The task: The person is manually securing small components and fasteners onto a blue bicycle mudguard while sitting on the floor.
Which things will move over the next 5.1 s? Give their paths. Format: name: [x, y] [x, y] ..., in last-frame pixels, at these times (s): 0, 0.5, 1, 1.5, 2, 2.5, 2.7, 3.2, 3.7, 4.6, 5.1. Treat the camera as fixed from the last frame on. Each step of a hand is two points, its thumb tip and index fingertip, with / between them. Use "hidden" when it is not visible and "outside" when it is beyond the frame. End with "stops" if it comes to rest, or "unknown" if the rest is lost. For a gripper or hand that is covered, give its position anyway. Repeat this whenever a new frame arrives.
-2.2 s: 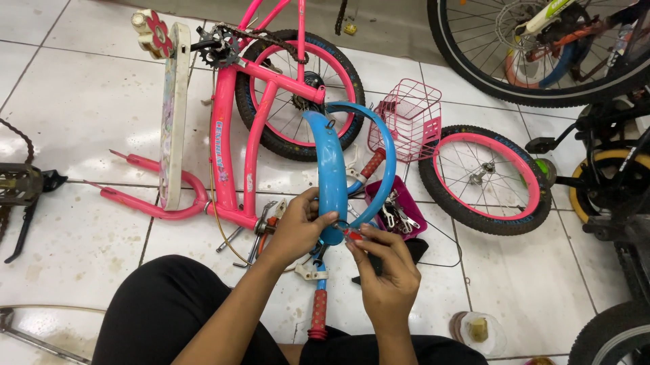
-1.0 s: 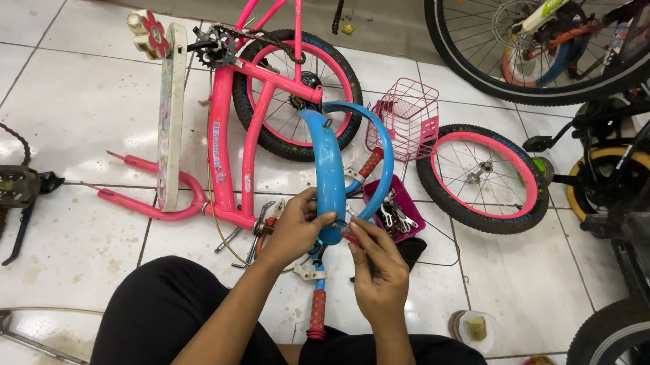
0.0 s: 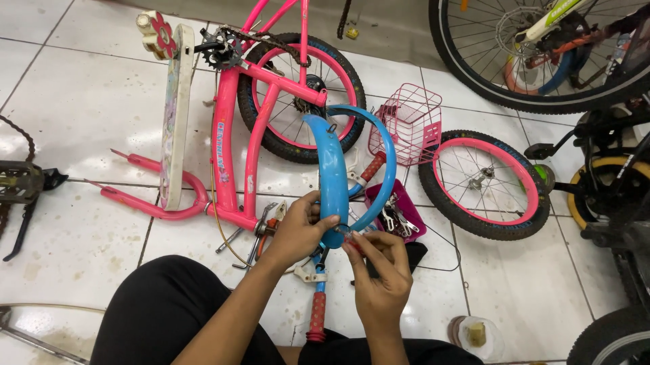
right hand: [345, 251]/[352, 234] [351, 251]/[361, 236] [353, 254]/[366, 234] [348, 252]/[361, 228] [348, 250]/[365, 228] [352, 247]/[366, 221] [354, 247]/[358, 229] [352, 252]/[368, 227] [347, 256]/[360, 223] [351, 252]/[360, 229] [347, 252]/[360, 233]

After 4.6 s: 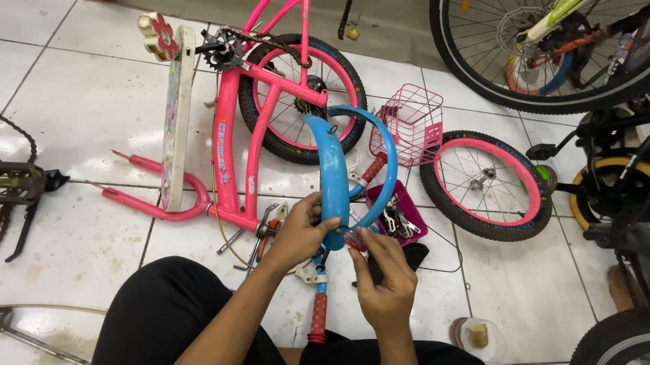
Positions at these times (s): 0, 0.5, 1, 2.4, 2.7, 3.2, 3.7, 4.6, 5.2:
small red-handled screwdriver: [352, 240] [357, 239] [358, 239] [360, 250] [360, 251] [360, 245] [357, 239] stops
left hand: [336, 223]/[322, 194] [337, 225]/[331, 198] [336, 225]/[329, 198] [340, 229]/[328, 198] [342, 228]/[332, 197] [343, 230]/[332, 200] [340, 228]/[329, 196] [339, 230]/[336, 200] [339, 230]/[330, 200]
right hand: [351, 253]/[360, 230] [346, 253]/[360, 234] [360, 252]/[366, 235] [346, 253]/[365, 227] [342, 260]/[368, 247] [350, 260]/[375, 235] [349, 257]/[361, 234] [347, 258]/[358, 234] [351, 253]/[362, 228]

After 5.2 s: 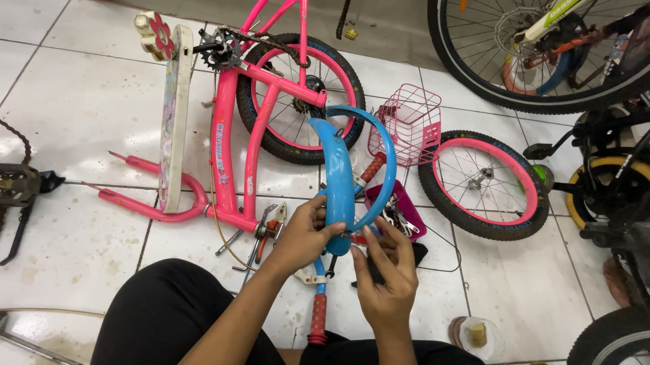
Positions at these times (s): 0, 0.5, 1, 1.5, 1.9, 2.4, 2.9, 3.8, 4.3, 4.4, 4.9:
right hand: [352, 252]/[363, 228] [353, 251]/[366, 232] [361, 255]/[361, 244] [361, 253]/[373, 237] [362, 252]/[368, 239] [357, 250]/[357, 235] [358, 250]/[357, 234] [349, 259]/[358, 250] [361, 255]/[359, 239] [361, 254]/[360, 240] [354, 259]/[379, 224]

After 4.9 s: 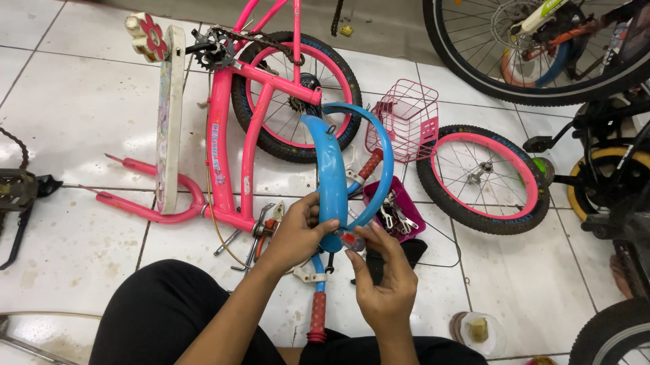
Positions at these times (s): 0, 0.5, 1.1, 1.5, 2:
right hand: [348, 257]/[373, 222] [347, 257]/[346, 248] [353, 258]/[365, 253] [352, 259]/[363, 244] [361, 254]/[362, 234]

